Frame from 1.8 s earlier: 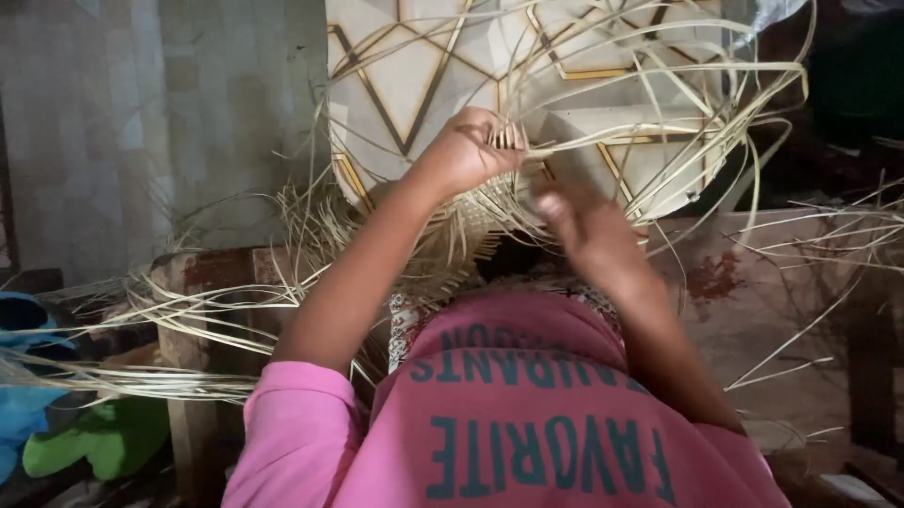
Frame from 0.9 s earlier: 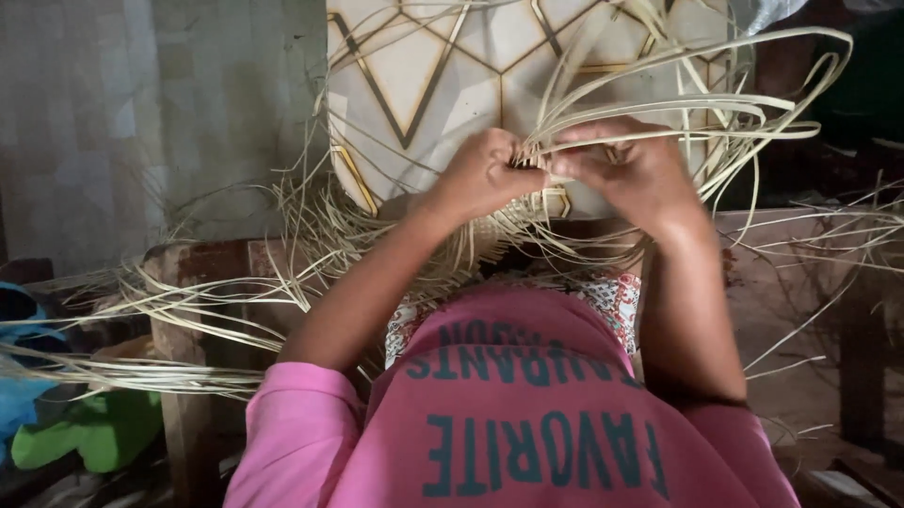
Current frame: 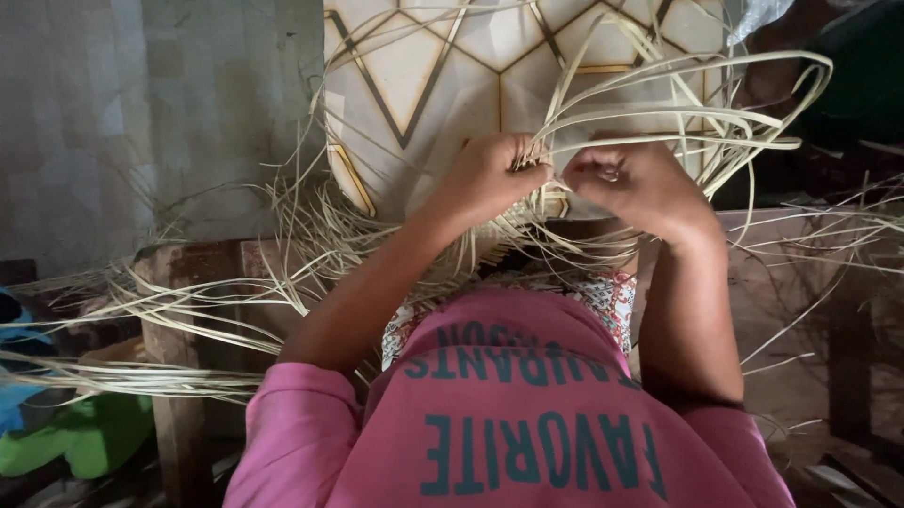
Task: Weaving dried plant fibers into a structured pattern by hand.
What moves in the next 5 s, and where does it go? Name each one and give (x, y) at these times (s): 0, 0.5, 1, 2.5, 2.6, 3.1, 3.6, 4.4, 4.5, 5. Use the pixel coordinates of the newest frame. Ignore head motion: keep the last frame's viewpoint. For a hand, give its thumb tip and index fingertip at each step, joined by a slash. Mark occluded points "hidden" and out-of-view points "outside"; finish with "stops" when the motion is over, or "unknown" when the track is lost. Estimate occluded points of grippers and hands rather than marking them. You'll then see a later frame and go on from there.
left hand: (551, 170)/(532, 185) (552, 180)/(541, 181) (552, 171)/(536, 178) (541, 188)/(552, 167) (550, 182)/(544, 183) (541, 161)/(523, 183) (546, 174)/(523, 179) (551, 163)/(517, 173) (551, 163)/(519, 171) (558, 165)/(533, 177)
right hand: (572, 188)/(571, 187) (555, 193)/(561, 175) (549, 211)/(543, 205) (543, 142)/(549, 149) (551, 137)/(547, 139) (545, 184)/(546, 164) (554, 172)/(579, 144) (558, 183)/(566, 157) (567, 182)/(566, 160) (557, 172)/(555, 170)

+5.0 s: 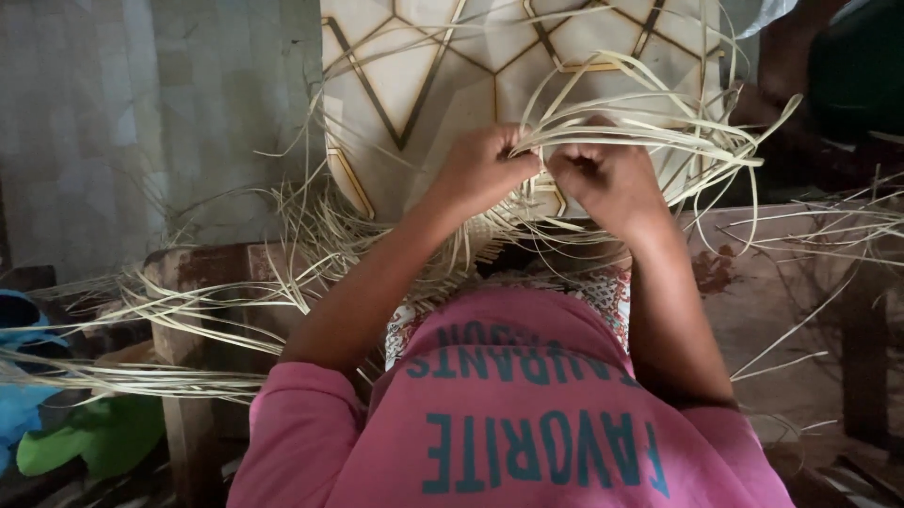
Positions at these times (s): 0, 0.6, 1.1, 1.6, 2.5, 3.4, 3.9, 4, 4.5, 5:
woven straw piece with long loose strands: (504, 209) (503, 214) (507, 214) (505, 214) (504, 209) (493, 197) (491, 201) (491, 203) (494, 206) (490, 195)
left hand: (550, 163)/(527, 176) (547, 179)/(521, 179) (566, 172)/(515, 182) (545, 186)/(513, 192) (561, 173)/(529, 174) (517, 149)/(517, 148) (510, 158)/(503, 160) (524, 154)/(530, 152) (518, 159)/(513, 158) (519, 144)/(509, 143)
right hand: (551, 171)/(550, 168) (546, 178)/(552, 161) (557, 165)/(566, 157) (543, 174)/(555, 163) (546, 168)/(555, 171) (801, 131)/(748, 172) (903, 225)/(863, 266) (845, 301)/(825, 331) (614, 296)/(579, 280) (554, 259)/(535, 243)

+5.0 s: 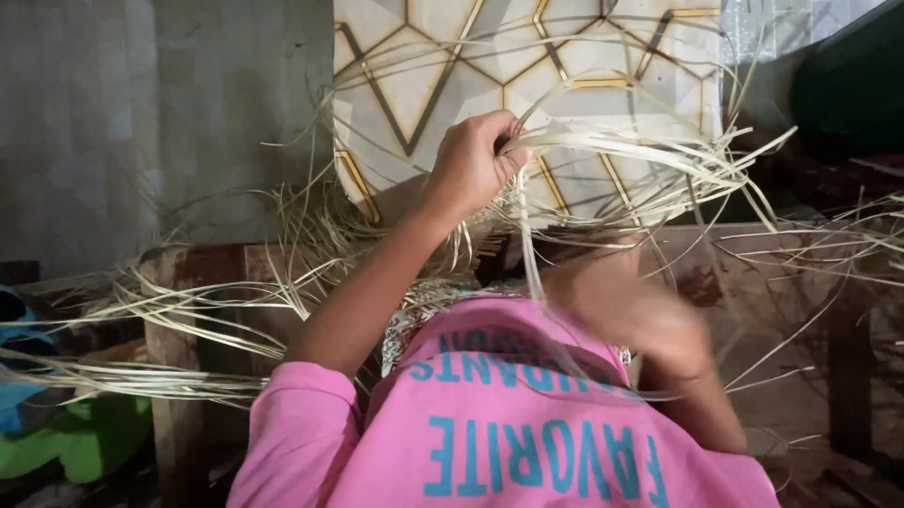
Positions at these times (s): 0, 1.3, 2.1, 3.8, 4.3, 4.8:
woven straw piece with long loose strands: (497, 202) (510, 205) (507, 211) (505, 208) (503, 210) (519, 217)
left hand: (527, 152)/(517, 151) (521, 165)/(515, 164) (531, 177)/(528, 170) unknown
right hand: (559, 266)/(540, 250) (653, 89)/(658, 98) (554, 156)/(547, 142) (542, 169)/(543, 176) (533, 176)/(535, 184) (545, 189)/(540, 188)

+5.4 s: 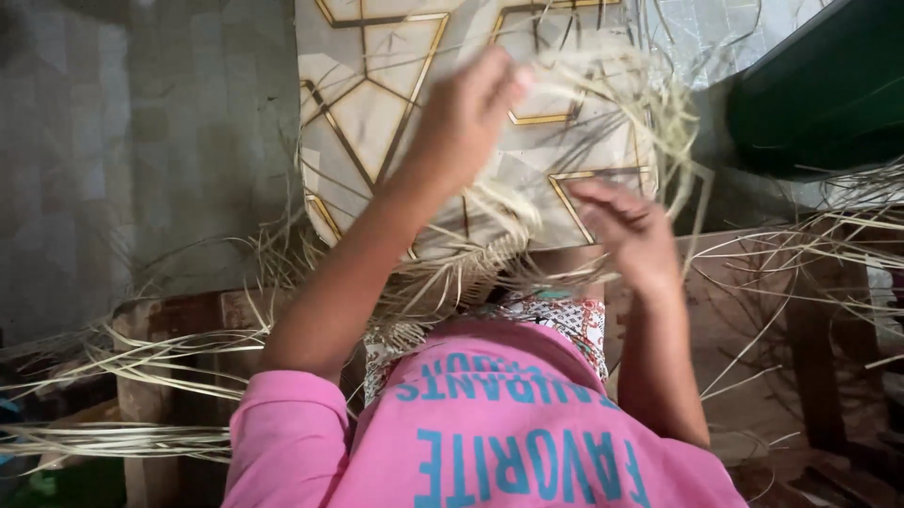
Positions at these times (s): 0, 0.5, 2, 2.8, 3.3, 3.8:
woven straw piece with long loose strands: (487, 254) (479, 251) (503, 253) (508, 266) (507, 259) (498, 263)
left hand: (522, 82)/(509, 101) (486, 142)/(494, 160) (634, 198)/(632, 173) (626, 212)/(624, 203) (559, 144)/(577, 134) (370, 48)/(399, 35)
right hand: (584, 209)/(583, 180) (756, 164)/(735, 115) (647, 180)/(632, 191) (662, 210)/(678, 205) (753, 222)/(753, 238) (682, 248)/(688, 228)

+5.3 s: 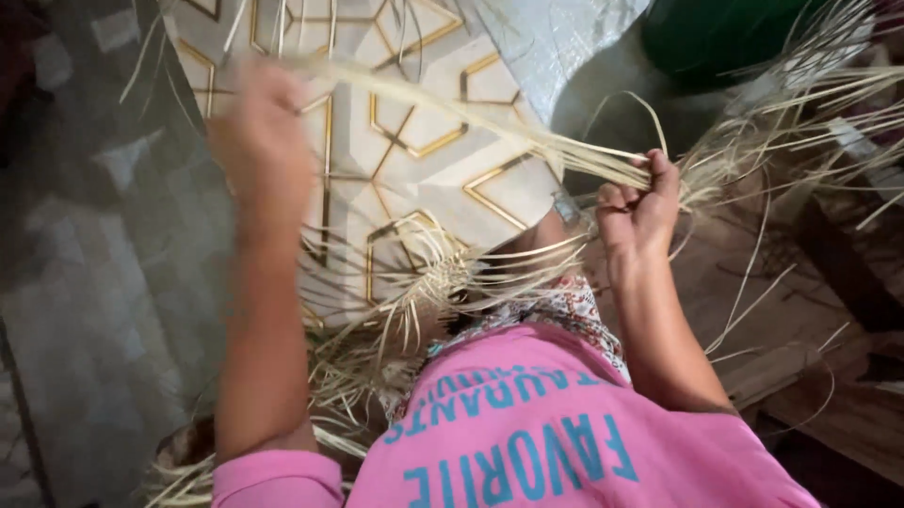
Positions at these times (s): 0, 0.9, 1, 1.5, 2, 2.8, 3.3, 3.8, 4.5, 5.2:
woven straw piece with long loose strands: (442, 277) (450, 279) (447, 284) (442, 288) (438, 289) (405, 266) (402, 289) (413, 305) (413, 307) (409, 325)
left hand: (279, 101)/(312, 116) (437, 205)/(439, 188) (429, 242)/(423, 249) (440, 255)/(425, 271) (429, 253)/(418, 272) (387, 235)/(378, 241) (497, 393)/(508, 349) (382, 367)/(389, 349) outside (410, 468)/(423, 461)
right hand: (653, 156)/(654, 162) (502, 259)/(501, 252) (498, 266)/(497, 259) (459, 292)/(448, 284) (447, 306)/(437, 280) (570, 328)/(581, 327) (538, 374)/(537, 363) (610, 357)/(585, 344) (626, 298)/(628, 306) (581, 460)/(534, 409)

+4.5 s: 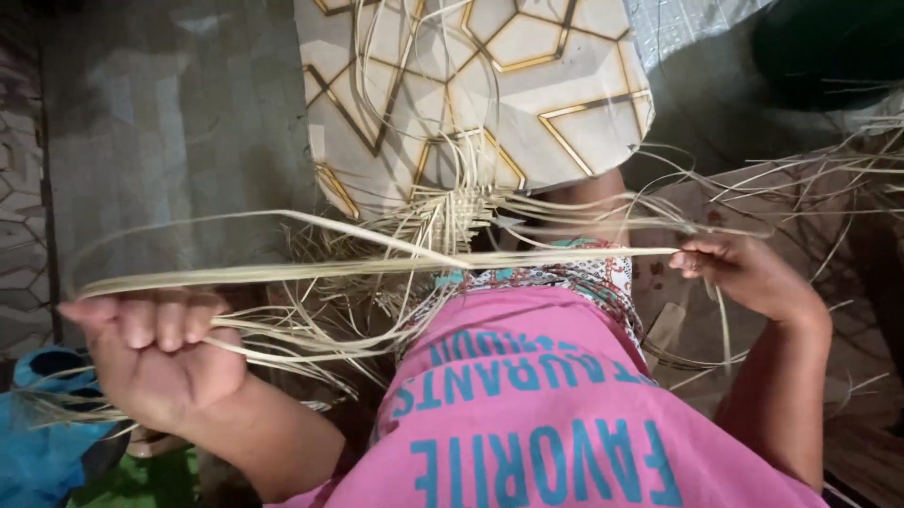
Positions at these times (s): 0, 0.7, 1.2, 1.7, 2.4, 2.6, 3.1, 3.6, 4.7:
woven straw piece with long loose strands: (455, 216) (452, 223) (458, 213) (450, 218) (469, 218) (472, 216) (492, 202) (493, 192) (497, 201)
left hand: (88, 310)/(72, 310) (431, 338)/(447, 333) (237, 341)/(244, 326) (159, 353)/(78, 385) (509, 210)/(477, 197) (502, 208)/(473, 194) (514, 165)/(474, 164) (535, 159)/(532, 145) (523, 150)/(517, 147)
right hand: (675, 265)/(673, 275) (603, 381)/(563, 328) unknown

